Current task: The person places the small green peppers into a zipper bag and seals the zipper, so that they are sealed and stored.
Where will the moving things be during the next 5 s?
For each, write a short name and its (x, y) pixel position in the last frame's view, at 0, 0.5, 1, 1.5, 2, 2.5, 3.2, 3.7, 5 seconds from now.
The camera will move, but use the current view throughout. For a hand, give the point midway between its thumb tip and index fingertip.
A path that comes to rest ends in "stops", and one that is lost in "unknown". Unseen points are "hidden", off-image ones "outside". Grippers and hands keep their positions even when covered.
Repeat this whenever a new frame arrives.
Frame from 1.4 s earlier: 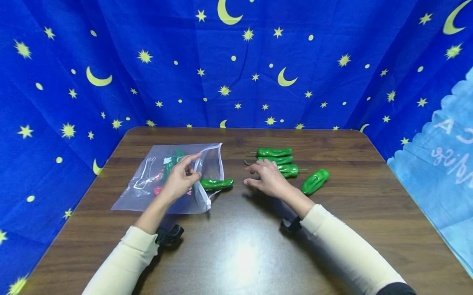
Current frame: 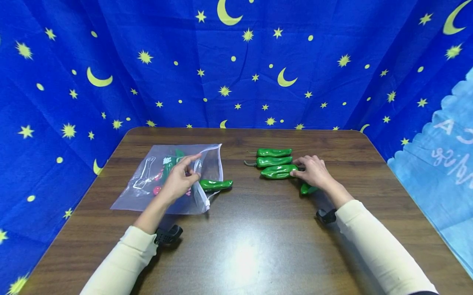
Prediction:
green pepper: (215, 185) (215, 185) (215, 185) (215, 185) (215, 185) (215, 185) (209, 179) (207, 174) (167, 165)
green pepper: (279, 172) (280, 172) (279, 172) (275, 174) (263, 181) (254, 182) (240, 178) (229, 177) (211, 177)
right hand: (291, 168) (292, 170) (291, 171) (287, 173) (275, 179) (266, 179) (252, 176) (242, 175) (222, 180)

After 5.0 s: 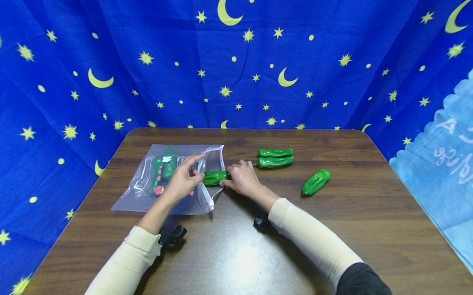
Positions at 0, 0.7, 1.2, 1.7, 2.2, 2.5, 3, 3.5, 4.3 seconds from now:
right hand: (223, 180) (233, 174) (255, 161) (273, 156) (278, 156) (279, 157) (280, 159) (281, 163) (282, 167)

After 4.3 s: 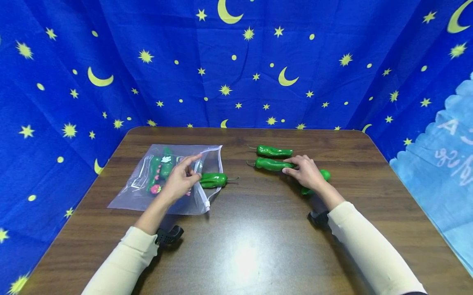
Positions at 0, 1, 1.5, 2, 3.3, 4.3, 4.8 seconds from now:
green pepper: (272, 165) (261, 180) (255, 179) (241, 178) (219, 176) stops
right hand: (282, 167) (271, 180) (265, 179) (251, 177) (225, 177) (220, 179) (234, 169)

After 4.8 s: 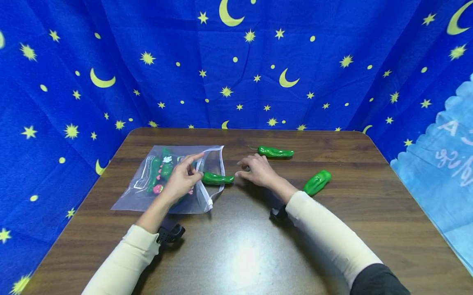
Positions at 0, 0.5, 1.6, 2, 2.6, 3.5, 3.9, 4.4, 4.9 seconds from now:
green pepper: (275, 152) (275, 152) (275, 153) (274, 153) (274, 152) (273, 154) (272, 159) (267, 173) (265, 181)
right hand: (235, 170) (254, 160) (281, 150) (283, 151) (282, 153) (281, 155) (280, 161) (276, 173) (275, 180)

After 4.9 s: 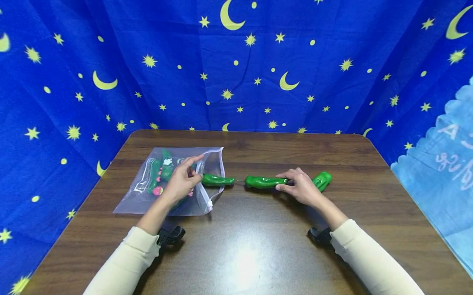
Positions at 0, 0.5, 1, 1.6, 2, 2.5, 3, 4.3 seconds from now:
green pepper: (217, 181) (217, 181) (216, 184) (214, 189) (214, 190) (212, 193) (208, 195) (197, 196)
green pepper: (265, 183) (259, 183) (251, 183) (241, 186) (232, 184) (225, 181) (220, 182) (213, 183)
right hand: (275, 183) (269, 184) (261, 184) (250, 187) (241, 187) (233, 184) (224, 184) (228, 180)

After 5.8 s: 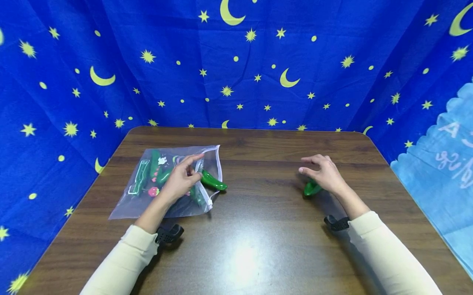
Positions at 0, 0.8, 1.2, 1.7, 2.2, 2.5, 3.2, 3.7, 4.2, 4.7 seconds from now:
plump green pepper: (315, 186) (317, 184) (316, 183) (313, 181) (310, 180) (302, 180) (269, 182) (254, 184) (248, 187) (240, 186)
right hand: (299, 165) (317, 172) (321, 177) (319, 180) (317, 179) (309, 178) (275, 181) (259, 182) (254, 185) (246, 183)

